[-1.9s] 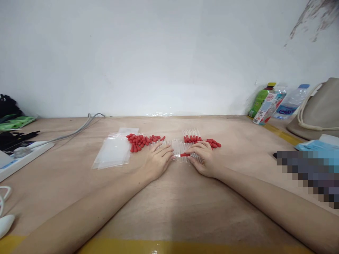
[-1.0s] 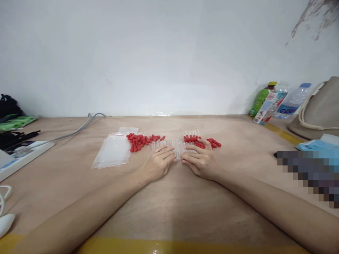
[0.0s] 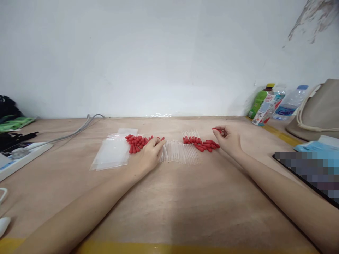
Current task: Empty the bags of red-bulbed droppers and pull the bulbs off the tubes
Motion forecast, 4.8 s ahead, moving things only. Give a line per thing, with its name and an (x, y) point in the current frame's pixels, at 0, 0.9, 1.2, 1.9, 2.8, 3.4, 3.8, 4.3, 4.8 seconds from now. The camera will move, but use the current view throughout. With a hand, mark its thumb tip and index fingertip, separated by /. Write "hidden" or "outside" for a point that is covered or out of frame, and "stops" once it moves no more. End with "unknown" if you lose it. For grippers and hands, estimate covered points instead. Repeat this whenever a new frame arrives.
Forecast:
red rubber bulb: (217, 130) (210, 138) (209, 137) hidden hidden hidden hidden hidden hidden
red rubber bulb: hidden hidden (200, 140) (199, 140) (184, 155) (182, 160) (184, 160) (216, 130) (213, 137)
clear dropper tube: hidden hidden (197, 133) (198, 133) (174, 155) (176, 160) (176, 160) (162, 143) (170, 146)
left hand: (162, 147)/(168, 142) (175, 164)/(174, 149) (172, 163)/(173, 151) (173, 163)/(173, 148) (171, 155)/(174, 152) (173, 160)/(175, 161) (173, 161)/(175, 162) (161, 147)/(165, 143) (169, 151)/(174, 147)
right hand: (215, 131)/(214, 129) (206, 138)/(208, 139) (207, 136)/(208, 135) (197, 140)/(198, 142) (189, 156)/(185, 154) (181, 161)/(179, 160) (184, 162)/(182, 161) (212, 132)/(213, 127) (214, 137)/(214, 137)

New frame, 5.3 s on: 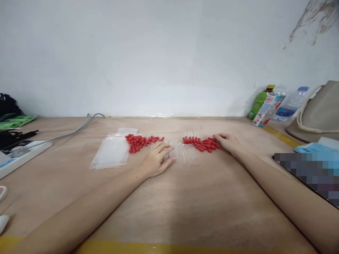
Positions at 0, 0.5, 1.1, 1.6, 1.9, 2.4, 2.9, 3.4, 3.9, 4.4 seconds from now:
red rubber bulb: (199, 140) (199, 140) (201, 134) (187, 156) (183, 160) (183, 161) (185, 162) (220, 127) (211, 135) (214, 134)
clear dropper tube: (197, 133) (197, 133) (199, 126) (179, 155) (177, 160) (176, 161) (176, 162) (153, 141) (154, 147) hidden
left hand: (174, 158)/(175, 149) (171, 153)/(173, 146) (171, 153)/(172, 147) (174, 156)/(179, 150) (174, 160)/(176, 159) (173, 163)/(175, 162) (169, 163)/(173, 163) (149, 146)/(153, 140) (154, 149)/(157, 148) (160, 150)/(160, 145)
right hand: (214, 135)/(211, 138) (204, 134)/(207, 136) (200, 132)/(201, 134) (185, 157)/(181, 154) (182, 161)/(182, 159) (184, 162)/(182, 161) (188, 162)/(183, 162) (219, 129)/(217, 126) (213, 134)/(216, 136) (211, 133)/(212, 136)

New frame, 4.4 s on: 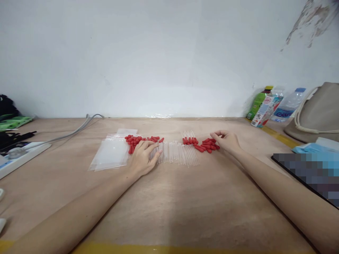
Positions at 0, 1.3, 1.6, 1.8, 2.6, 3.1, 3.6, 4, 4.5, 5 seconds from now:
red rubber bulb: (196, 141) (185, 156) (184, 160) (183, 163) (186, 165) (215, 132) (215, 135) (213, 137) hidden hidden
clear dropper tube: (194, 134) (175, 155) (176, 159) (177, 163) (178, 166) (156, 140) (183, 145) (192, 151) hidden hidden
left hand: (159, 151)/(160, 146) (169, 156)/(173, 148) (174, 162)/(176, 159) (175, 165)/(178, 162) (173, 168)/(177, 168) (153, 144)/(157, 140) (182, 149)/(185, 152) (197, 159)/(191, 158) (174, 164)/(174, 156) (173, 161)/(174, 155)
right hand: (211, 134)/(212, 136) (193, 156)/(188, 156) (182, 165)/(180, 155) (182, 164)/(179, 161) (189, 165)/(182, 166) (212, 134)/(210, 131) (217, 135)/(216, 134) (211, 137)/(213, 139) (195, 141)/(196, 139) (194, 135)/(192, 137)

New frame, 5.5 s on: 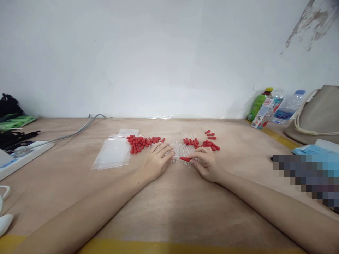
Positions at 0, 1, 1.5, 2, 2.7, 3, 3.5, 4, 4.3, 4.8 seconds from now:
red rubber bulb: (185, 159) (187, 163) (215, 132) (214, 137) (211, 137) (210, 137) hidden hidden hidden hidden
clear dropper tube: (175, 157) (179, 163) (176, 146) (195, 153) (196, 156) hidden hidden hidden hidden hidden
red rubber bulb: hidden hidden hidden hidden hidden (196, 141) (196, 141) (196, 145) (189, 163) (186, 165)
clear dropper tube: hidden hidden hidden hidden hidden (194, 134) (193, 134) (185, 143) (182, 163) (180, 165)
left hand: (172, 157)/(176, 153) (175, 165)/(179, 163) (172, 152)/(178, 145) (193, 155)/(194, 157) (205, 166)/(204, 155) (192, 167)/(193, 156) (175, 163)/(179, 156) (175, 160)/(179, 147) (179, 165)/(183, 158) (179, 167)/(181, 164)
right hand: (192, 160)/(188, 158) (187, 166)/(181, 162) (212, 134)/(211, 132) (214, 139)/(214, 139) (211, 137)/(210, 137) (211, 135)/(211, 137) (198, 140)/(200, 141) (194, 145)/(193, 140) (189, 162)/(186, 160) (186, 167)/(183, 165)

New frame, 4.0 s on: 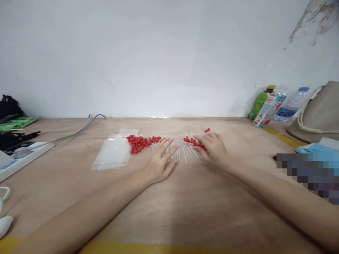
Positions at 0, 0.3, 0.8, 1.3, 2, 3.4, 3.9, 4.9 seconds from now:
red rubber bulb: (197, 145) (189, 163) (186, 165) (188, 166) (221, 132) (209, 136) hidden hidden
clear dropper tube: (185, 143) (182, 163) (180, 165) (180, 166) (180, 147) hidden hidden hidden
red rubber bulb: hidden hidden hidden hidden hidden (192, 141) (191, 136) (185, 165)
clear dropper tube: hidden hidden hidden hidden hidden hidden (187, 133) (179, 165)
left hand: (175, 160)/(179, 147) (180, 165)/(183, 158) (179, 167)/(181, 164) (177, 169)/(180, 167) (174, 152)/(181, 147) (174, 164)/(176, 160) (172, 163)/(174, 159) (175, 167)/(179, 166)
right hand: (195, 145)/(194, 139) (190, 162)/(186, 160) (187, 167)/(183, 165) (189, 168)/(184, 166) (216, 132)/(218, 129) (202, 137)/(203, 139) (188, 135)/(192, 140) (184, 166)/(182, 164)

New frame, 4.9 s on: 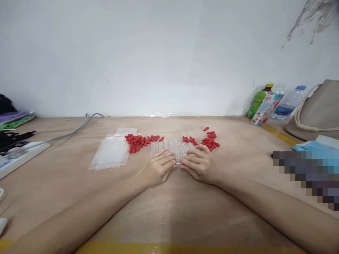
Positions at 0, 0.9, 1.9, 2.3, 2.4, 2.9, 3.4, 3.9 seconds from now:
red rubber bulb: (183, 164) (185, 167) (218, 134) (213, 134) (213, 134) hidden hidden hidden
clear dropper tube: (177, 164) (178, 168) (164, 146) hidden hidden hidden hidden hidden
clear dropper tube: hidden hidden hidden hidden (191, 133) (191, 133) (192, 132) (183, 144)
left hand: (174, 166)/(177, 164) (172, 170)/(177, 169) (163, 149)/(167, 145) (168, 160)/(167, 148) (168, 161)/(166, 149) (170, 163)/(167, 146) (170, 164)/(168, 146) (169, 157)/(172, 143)
right hand: (182, 165)/(180, 163) (186, 168)/(182, 169) (216, 133)/(217, 132) (212, 135)/(214, 137) (213, 134)/(214, 135) (198, 136)/(200, 140) (196, 137)/(198, 140) (194, 149)/(191, 145)

